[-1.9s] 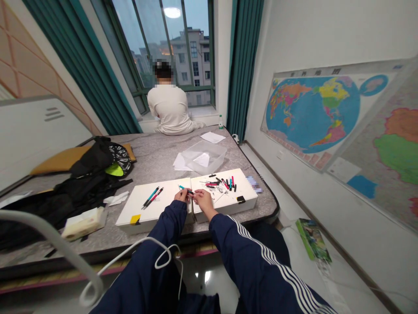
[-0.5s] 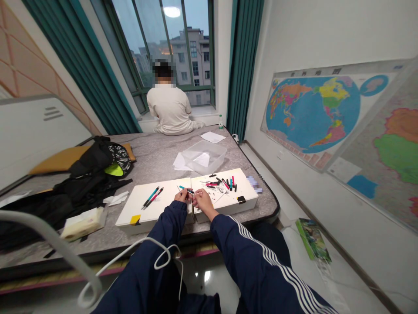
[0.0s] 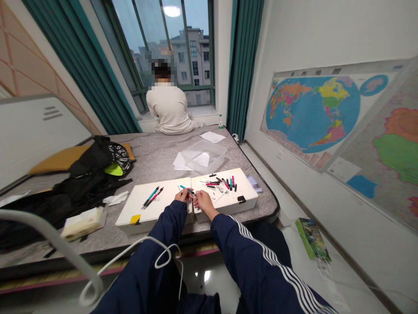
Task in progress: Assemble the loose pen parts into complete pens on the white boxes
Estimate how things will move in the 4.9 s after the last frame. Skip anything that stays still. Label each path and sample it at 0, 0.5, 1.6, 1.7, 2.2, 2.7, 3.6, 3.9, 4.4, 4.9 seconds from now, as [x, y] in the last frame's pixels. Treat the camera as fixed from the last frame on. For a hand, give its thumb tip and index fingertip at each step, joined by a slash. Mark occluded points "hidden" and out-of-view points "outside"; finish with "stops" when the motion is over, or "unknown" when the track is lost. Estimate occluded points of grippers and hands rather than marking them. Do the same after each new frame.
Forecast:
teal pen: [186, 189] [186, 188] [188, 190] [190, 189] [194, 189] [191, 194] stops
left hand: [187, 189]/[192, 190] [188, 188]/[192, 190] [190, 189]/[193, 191] [191, 189]/[194, 191] [192, 192]/[191, 192] [174, 197]/[176, 197] [179, 199]/[182, 192] [181, 202]/[185, 193] [181, 198]/[185, 189] [184, 198]/[185, 196]

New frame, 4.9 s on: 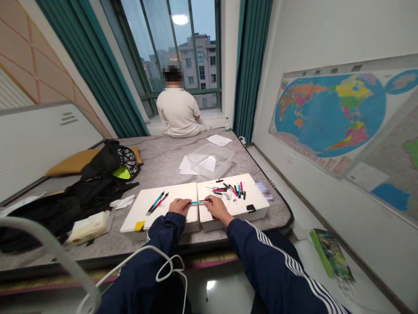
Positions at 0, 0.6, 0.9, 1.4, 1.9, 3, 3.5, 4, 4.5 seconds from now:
right hand: [206, 202]/[204, 202] [206, 199]/[204, 198] [205, 201]/[205, 202] [210, 194]/[209, 199] [211, 193]/[211, 195] [208, 197]/[209, 196] [207, 197]/[209, 197] [208, 196]/[209, 200] [209, 195]/[210, 200]

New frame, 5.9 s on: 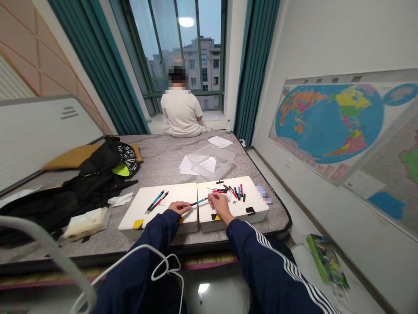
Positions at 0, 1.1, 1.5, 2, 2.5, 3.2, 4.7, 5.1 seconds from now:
teal pen: [200, 201] [178, 198] [160, 203] [164, 198] [158, 197] [154, 197] [151, 202] [151, 202]
left hand: [191, 208]/[191, 206] [172, 203]/[171, 201] [154, 212]/[150, 208] [161, 203]/[163, 194] [157, 202]/[157, 195] [151, 206]/[152, 197] [204, 213]/[208, 204] [199, 212]/[206, 206]
right hand: [210, 195]/[209, 198] [209, 200]/[207, 200] [210, 196]/[208, 199] [210, 197]/[209, 202] [211, 196]/[210, 201] [211, 196]/[210, 201] [242, 181]/[238, 191] [242, 193]/[243, 197]

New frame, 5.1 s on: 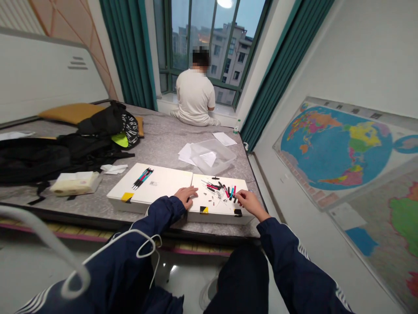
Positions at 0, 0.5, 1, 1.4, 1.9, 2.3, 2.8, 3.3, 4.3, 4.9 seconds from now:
black pen barrel: hidden hidden hidden hidden [217, 181] [218, 182] [190, 188] stops
left hand: [189, 201]/[197, 197] [185, 201]/[194, 198] [186, 200]/[196, 195] [186, 201]/[193, 198] [186, 200]/[194, 197] [188, 198]/[194, 195] [192, 192]/[194, 189] stops
right hand: [235, 195]/[235, 199] [240, 194]/[237, 193] [218, 183]/[216, 183] [220, 186]/[215, 186] [219, 186]/[216, 186] [218, 184]/[215, 182] [191, 189]/[191, 188] [212, 189]/[211, 189] [194, 189]/[194, 187] [193, 191]/[193, 189]

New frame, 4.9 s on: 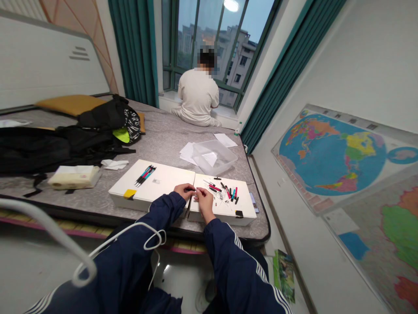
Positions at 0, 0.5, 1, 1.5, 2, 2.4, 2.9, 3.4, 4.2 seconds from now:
right hand: [197, 190]/[197, 189] [198, 190]/[197, 189] [209, 203]/[207, 203] [218, 214]/[214, 214] [216, 208]/[214, 208] [196, 188]/[195, 187] [198, 190]/[197, 188] [198, 190]/[197, 190] [199, 189]/[197, 192]

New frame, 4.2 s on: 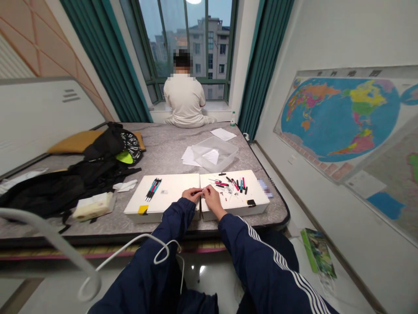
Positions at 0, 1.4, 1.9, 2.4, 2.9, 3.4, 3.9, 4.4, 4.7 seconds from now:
thin pen refill: hidden hidden hidden [213, 181] [213, 181] [213, 181] [214, 181] [210, 189] [212, 190]
right hand: [205, 189]/[204, 193] [203, 189]/[202, 196] [208, 181]/[209, 189] [227, 191]/[227, 192] [234, 187]/[231, 186] [224, 186]/[225, 187] [225, 184]/[225, 184] [210, 190]/[209, 190] [212, 191]/[210, 191]

